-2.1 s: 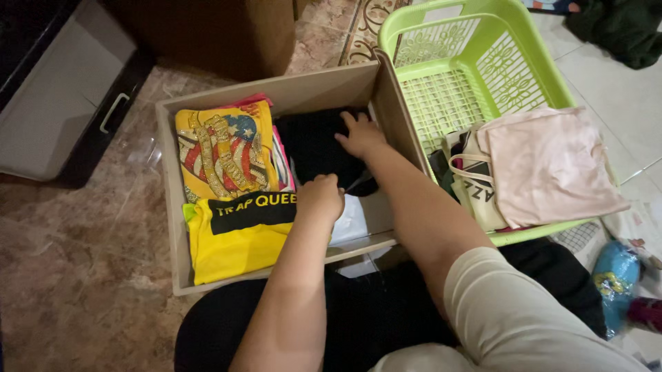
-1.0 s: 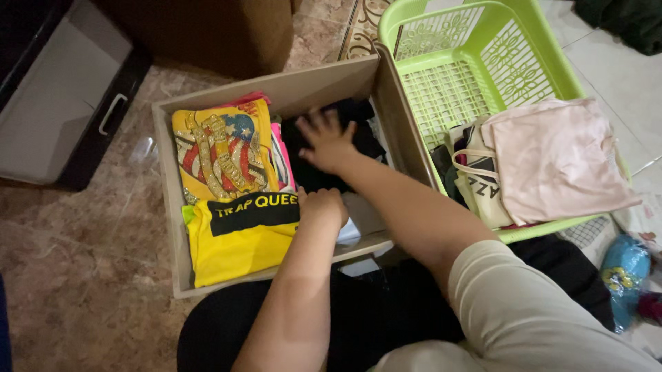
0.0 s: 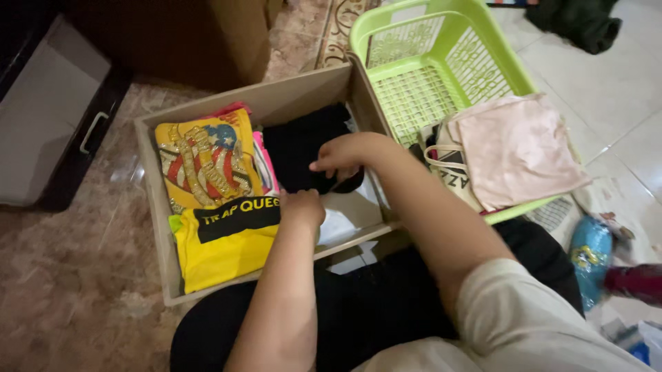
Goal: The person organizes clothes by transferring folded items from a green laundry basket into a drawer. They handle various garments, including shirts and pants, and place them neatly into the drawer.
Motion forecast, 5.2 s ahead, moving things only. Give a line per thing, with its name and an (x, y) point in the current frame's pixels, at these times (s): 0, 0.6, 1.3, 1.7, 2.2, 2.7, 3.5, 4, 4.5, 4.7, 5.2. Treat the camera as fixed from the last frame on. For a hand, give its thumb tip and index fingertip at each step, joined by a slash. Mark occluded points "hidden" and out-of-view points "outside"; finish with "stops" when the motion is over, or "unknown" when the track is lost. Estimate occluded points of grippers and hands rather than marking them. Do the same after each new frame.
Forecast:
pale pink and beige folded tops: (507, 153) (488, 161) (496, 152) (495, 145) (496, 157) (496, 146) (399, 125) (323, 188) (297, 144) (304, 135) (291, 137)
left hand: (313, 201)/(313, 198) (332, 202)/(325, 194) (337, 202)/(332, 191) (336, 204)/(331, 191) (338, 202)/(332, 190) (337, 202)/(334, 189) (330, 158)/(360, 163) (301, 183)/(301, 176) (265, 161)/(245, 145) (290, 168)/(287, 158) (306, 197)/(305, 182)
right hand: (311, 169)/(325, 173) (502, 189)/(504, 154) (493, 193)/(486, 152) (504, 177)/(507, 148) (492, 209)/(491, 150) (496, 170)/(488, 142) (483, 108)/(451, 85) (360, 157)/(338, 152) (340, 136)/(315, 141) (336, 147)/(323, 158) (306, 135)/(304, 124)

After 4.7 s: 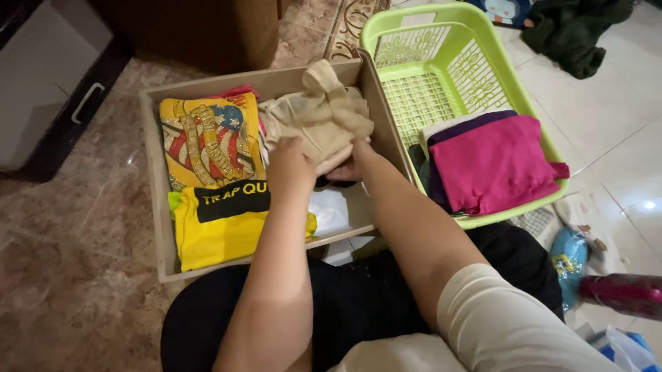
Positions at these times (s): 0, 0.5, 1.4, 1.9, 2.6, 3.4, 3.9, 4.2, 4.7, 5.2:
pale pink and beige folded tops: (316, 124) (302, 124) (319, 121) (311, 133) (315, 127) (309, 133) (309, 129) (316, 127) (306, 129) (306, 129)
left hand: (303, 154)/(301, 144) (314, 186)/(313, 171) (318, 184)/(312, 172) (311, 174)/(305, 164) (321, 180)/(313, 166) (320, 183)/(307, 167) (322, 185)/(308, 167) (322, 185)/(310, 167) (333, 171)/(324, 160) (353, 174)/(356, 165)
right hand: (346, 139)/(331, 149) (318, 124)/(316, 113) (276, 137)/(267, 117) (328, 99)/(332, 90) (277, 101)/(275, 93) (328, 108)/(334, 110) (312, 122)/(320, 99) (296, 148)/(306, 119) (401, 124)/(400, 100) (484, 146)/(481, 118)

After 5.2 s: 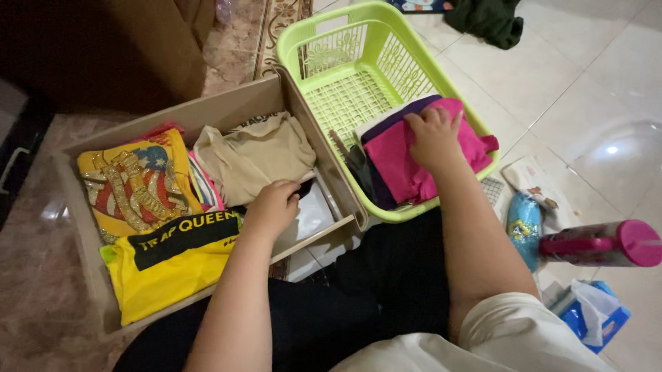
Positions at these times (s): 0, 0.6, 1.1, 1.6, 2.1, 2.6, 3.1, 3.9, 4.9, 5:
magenta folded garment: (424, 152) (428, 163) (366, 128) (310, 189) (290, 206) (307, 155) (178, 231) (174, 279) (166, 272) (166, 272)
left hand: (296, 198)/(299, 188) (294, 195)/(295, 185) (337, 206)/(328, 174) (275, 197)/(278, 161) (266, 200)/(273, 179) (231, 180)/(277, 169) (129, 242)/(124, 219) (111, 295)/(72, 270) (226, 231)/(214, 206) (292, 218)/(293, 200)
right hand: (418, 143)/(409, 117) (435, 149)/(436, 136) (395, 136)/(398, 117) (350, 152)/(329, 148) (327, 158)/(303, 160) (351, 130)/(318, 119) (257, 200)/(236, 187) (242, 272)/(233, 237) (425, 163)/(434, 132) (443, 156)/(448, 119)

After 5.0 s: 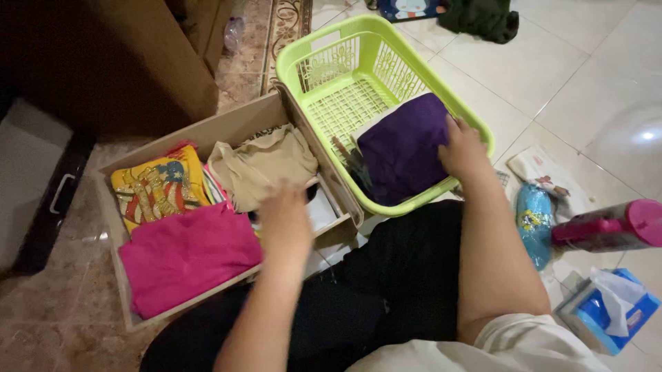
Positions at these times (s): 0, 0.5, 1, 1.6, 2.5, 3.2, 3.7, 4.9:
dark purple folded garment: (405, 148) (409, 155) (414, 157) (341, 180) (297, 188) (268, 174) (267, 163) (267, 163)
cream white folded shirt: (372, 122) (372, 122) (372, 122) (372, 122) (372, 122) (372, 122) (372, 122) (423, 154)
left hand: (297, 205)/(297, 189) (340, 212)/(339, 217) (339, 209)/(338, 207) (337, 200)/(314, 152) (252, 183)/(254, 178) (248, 190)/(231, 168) (281, 201)/(278, 182) (323, 192)/(327, 183)
right hand: (439, 148)/(443, 113) (408, 142)/(400, 118) (426, 140)/(415, 124) (366, 186)/(347, 158) (331, 152)/(317, 153) (273, 182)/(270, 142) (274, 179)/(264, 151) (425, 126)/(423, 114)

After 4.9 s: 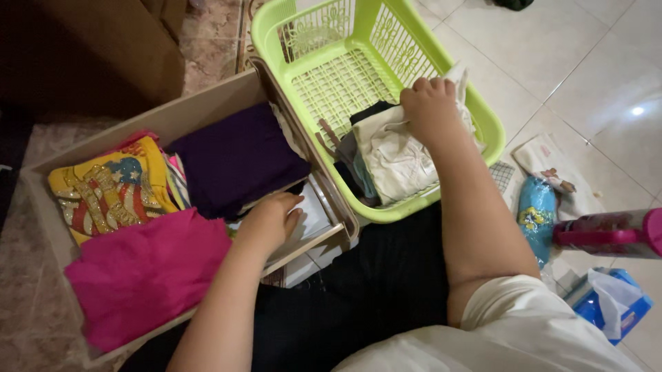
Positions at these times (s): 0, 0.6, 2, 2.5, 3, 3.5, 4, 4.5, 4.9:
cream white folded shirt: (409, 150) (369, 134) (214, 175) (226, 154) stops
black garment with ties: (370, 112) (370, 112) (370, 112) (370, 112) (415, 129) (416, 112) (414, 115) (401, 106) (360, 124)
left hand: (299, 211)/(302, 198) (323, 214)/(275, 157) (197, 202)/(164, 195) (241, 213)/(228, 180) (237, 206)/(228, 182) (270, 225)/(266, 215) (271, 232)/(257, 220) (282, 217)/(276, 218) (315, 205)/(322, 200)
right hand: (409, 117)/(406, 102) (389, 137)/(359, 131) (274, 168)/(280, 123) (279, 195)/(264, 167) (342, 134)/(356, 121) (383, 145)/(385, 104) (400, 122)/(391, 98) (416, 98)/(415, 79) (366, 121)/(367, 92)

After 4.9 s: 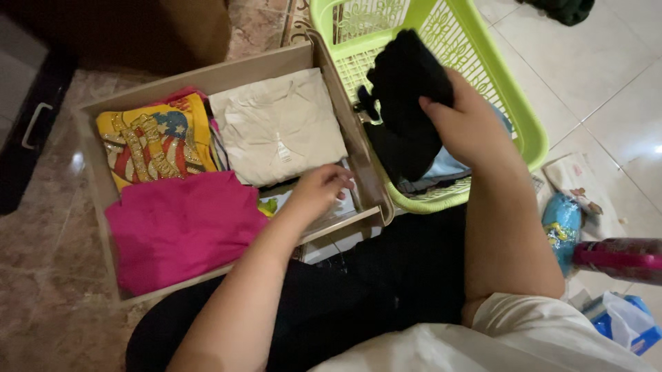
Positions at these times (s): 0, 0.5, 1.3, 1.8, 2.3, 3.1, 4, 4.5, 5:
black garment with ties: (409, 106) (398, 92) (266, 212) (287, 174) (293, 186) (308, 192) (308, 203) (322, 198) (322, 198)
light blue shorts: (447, 160) (447, 160) (447, 160) (447, 160) (447, 160) (447, 160) (447, 160) (447, 160) (455, 149)
left hand: (345, 181)/(352, 178) (318, 151)/(332, 141) (248, 166)/(282, 160) (255, 144)/(294, 152) (270, 215)/(269, 197) (300, 211)/(287, 192) (282, 207)/(280, 205) (312, 219)/(311, 209) (322, 197)/(320, 187)
right hand: (422, 101)/(428, 73) (431, 110)/(436, 58) (301, 223)/(274, 164) (325, 150)/(328, 129) (334, 190)/(308, 177) (333, 219)/(321, 209) (333, 193)/(334, 174) (346, 167)/(344, 161) (428, 160)/(421, 128)

